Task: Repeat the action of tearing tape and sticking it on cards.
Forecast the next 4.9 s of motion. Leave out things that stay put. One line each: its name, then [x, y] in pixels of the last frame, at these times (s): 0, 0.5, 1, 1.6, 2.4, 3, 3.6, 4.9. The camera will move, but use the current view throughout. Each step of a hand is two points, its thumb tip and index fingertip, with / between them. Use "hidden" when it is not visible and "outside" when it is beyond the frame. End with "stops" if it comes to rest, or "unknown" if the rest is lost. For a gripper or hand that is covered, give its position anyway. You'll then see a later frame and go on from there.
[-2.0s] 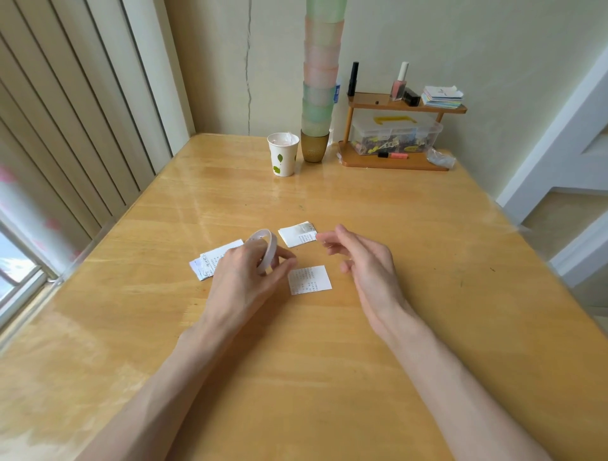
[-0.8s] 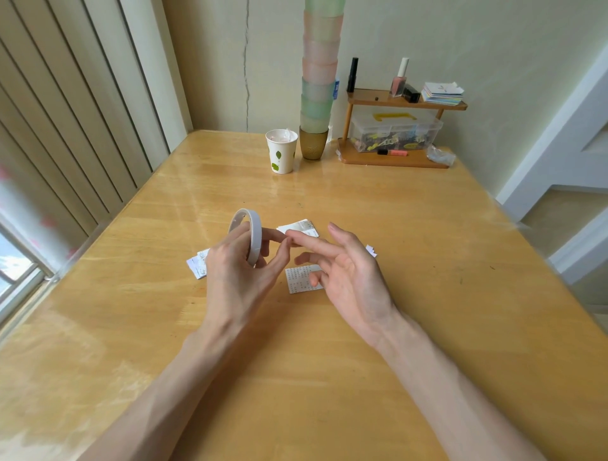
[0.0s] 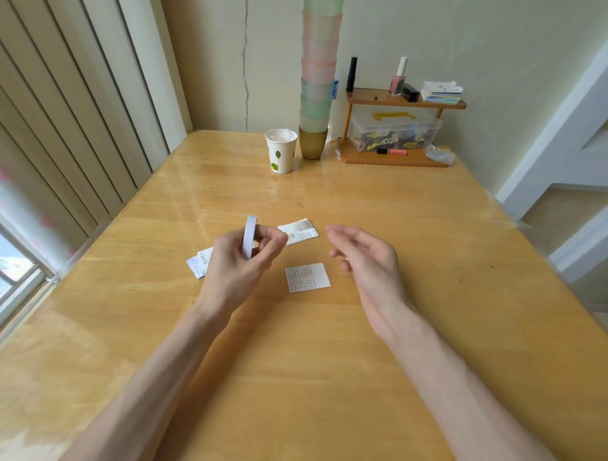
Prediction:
white tape roll: [249, 238] [261, 244] [262, 245] [243, 241] [252, 248] [256, 249] [259, 249] [255, 247]
left hand: [285, 233]/[282, 247] [298, 245]/[294, 257] [299, 249]/[291, 261] [274, 237]/[275, 238] [282, 263]/[279, 252] [283, 267]/[281, 255] [301, 272]/[288, 257] [304, 275]/[286, 251]
right hand: [330, 232]/[325, 233] [313, 252]/[304, 253] [307, 255]/[307, 256] [310, 267]/[310, 267] [304, 273]/[311, 248] [308, 274]/[309, 247] [307, 273]/[308, 247] [306, 269]/[313, 244]

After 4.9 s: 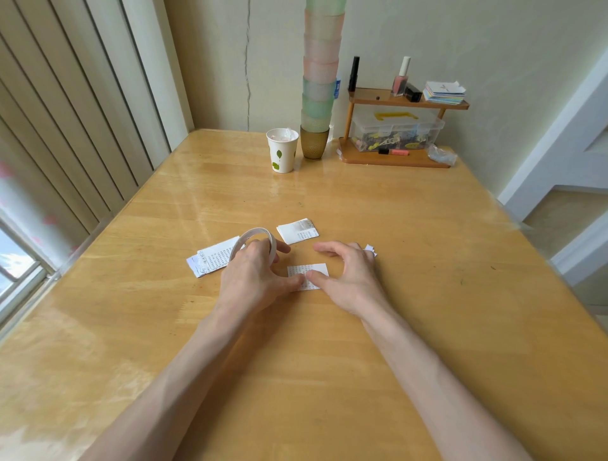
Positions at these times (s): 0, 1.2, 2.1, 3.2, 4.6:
white tape roll: [255, 246] [261, 254] [227, 233] [241, 238] [229, 237]
small white card covered in text: [308, 277] [307, 276] [299, 290] stops
small white card with partial text and grey patch: [297, 231] [297, 231] [295, 231] [303, 259] [302, 281]
left hand: [304, 275]/[286, 251] [299, 284]/[288, 263] [256, 238]/[260, 234] [269, 237]/[273, 244] [259, 238]/[260, 231]
right hand: [306, 269]/[313, 244] [320, 260]/[320, 238] [291, 233]/[302, 233] [316, 248]/[319, 249] [312, 265]/[314, 262]

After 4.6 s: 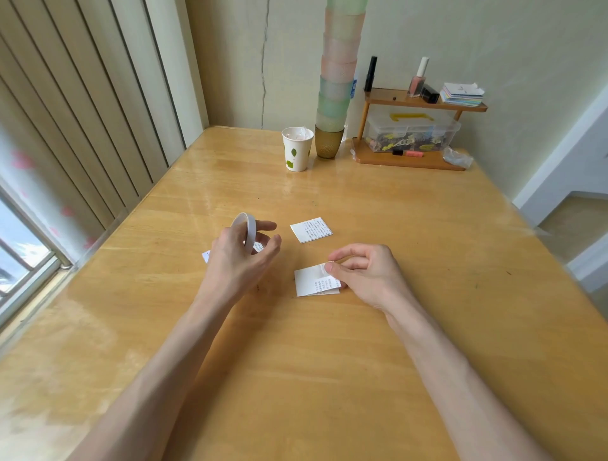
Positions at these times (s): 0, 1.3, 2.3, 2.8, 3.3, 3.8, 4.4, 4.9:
white tape roll: [245, 233] [271, 249] [273, 251] [272, 250] [277, 244] stops
small white card with partial text and grey patch: [316, 279] [316, 280] [316, 281] [318, 280] [319, 257] [316, 258] [317, 246] [321, 239]
left hand: [274, 235]/[275, 229] [301, 277]/[295, 262] [312, 282]/[299, 262] [313, 279]/[301, 260] [313, 247]/[292, 272] [308, 239]/[304, 254] [308, 241]/[306, 260] [311, 241]/[307, 264]
right hand: [326, 264]/[329, 261] [323, 266]/[328, 264] [310, 275]/[315, 261] [316, 283]/[321, 272] [319, 245]/[320, 252] [319, 243]/[319, 247] [321, 240]/[321, 239] [322, 240]/[323, 254]

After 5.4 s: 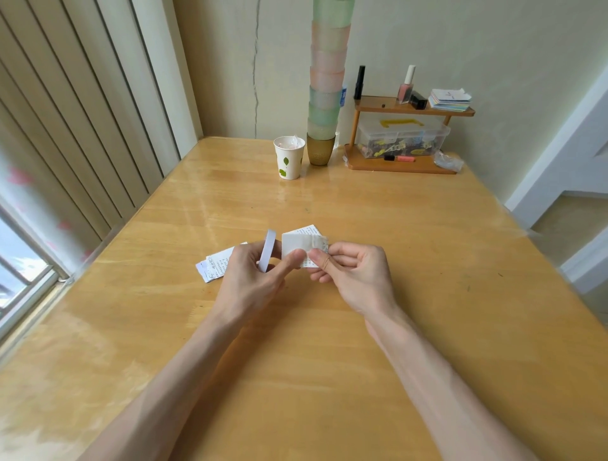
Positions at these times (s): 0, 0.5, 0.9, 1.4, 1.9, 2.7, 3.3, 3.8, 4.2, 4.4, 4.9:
white tape roll: [267, 250] [264, 250] [261, 248] [215, 230] [188, 226] [301, 259] [299, 240] [292, 241] [293, 242] [292, 245] [288, 254]
small white card with partial text and grey patch: [305, 251] [306, 257] [306, 255] [289, 253] [229, 257] stops
left hand: [300, 250]/[291, 269] [300, 247]/[295, 265] [299, 247]/[290, 267] [252, 217]/[251, 215] [221, 213]/[223, 214] [297, 272]/[321, 271] [298, 251]/[310, 261] [300, 257]/[308, 266] [298, 254]/[303, 267] [297, 256]/[302, 264] [295, 252]/[293, 268]
right hand: [312, 251]/[316, 265] [315, 249]/[315, 251] [314, 247]/[320, 250] [307, 247]/[310, 247] [247, 240]/[257, 234] [321, 251]/[307, 238] [305, 246]/[312, 231] [306, 251]/[310, 242] [305, 250]/[315, 227] [309, 247]/[309, 247] [301, 255]/[304, 240]

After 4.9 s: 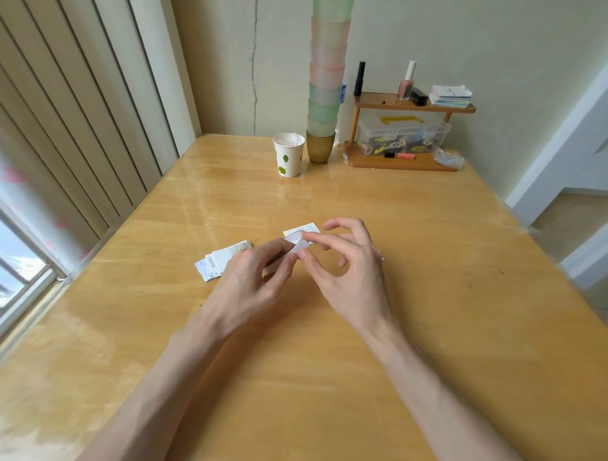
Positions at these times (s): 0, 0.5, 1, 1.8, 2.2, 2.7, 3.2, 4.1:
white tape roll: [289, 253] [287, 262] [297, 268] [252, 239] [251, 240] [244, 239] [248, 243] [255, 246]
small piece of double-sided tape: hidden hidden [304, 225] [306, 230] [302, 234] [291, 230] [291, 233] [298, 243]
left hand: [296, 250]/[294, 267] [298, 252]/[299, 274] [288, 242]/[296, 268] [288, 224]/[293, 238] [299, 234]/[295, 232] [293, 232]/[291, 236] [291, 233]/[290, 240] [296, 239]/[297, 248]
right hand: [302, 253]/[305, 238] [303, 256]/[304, 259] [302, 251]/[303, 227] [315, 245]/[306, 233] [315, 252]/[303, 238] [314, 262]/[292, 229] [314, 262]/[292, 230] [315, 255]/[298, 243]

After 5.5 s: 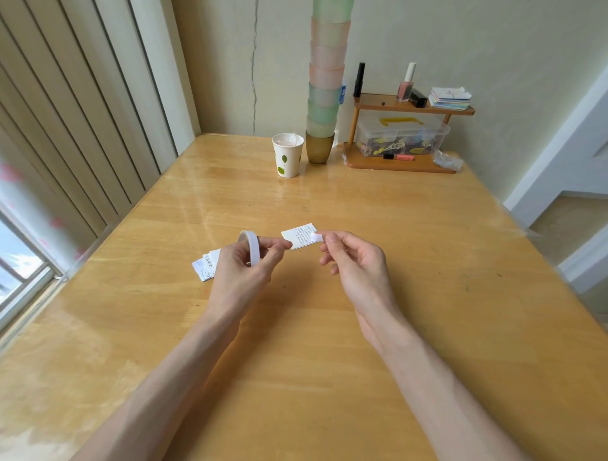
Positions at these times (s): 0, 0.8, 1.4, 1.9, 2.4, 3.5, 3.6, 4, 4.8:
left hand: [280, 241]/[289, 246] [297, 243]/[297, 250] [295, 236]/[292, 242] [294, 238]/[294, 240] [292, 235]/[289, 241] [290, 241]/[292, 246] stops
right hand: [329, 235]/[316, 235] [322, 254]/[311, 241] [313, 262]/[295, 241] [313, 264]/[289, 237] [313, 264]/[290, 238] [313, 263]/[289, 234] [312, 263]/[289, 234] [309, 264]/[286, 240] [309, 262]/[289, 242]

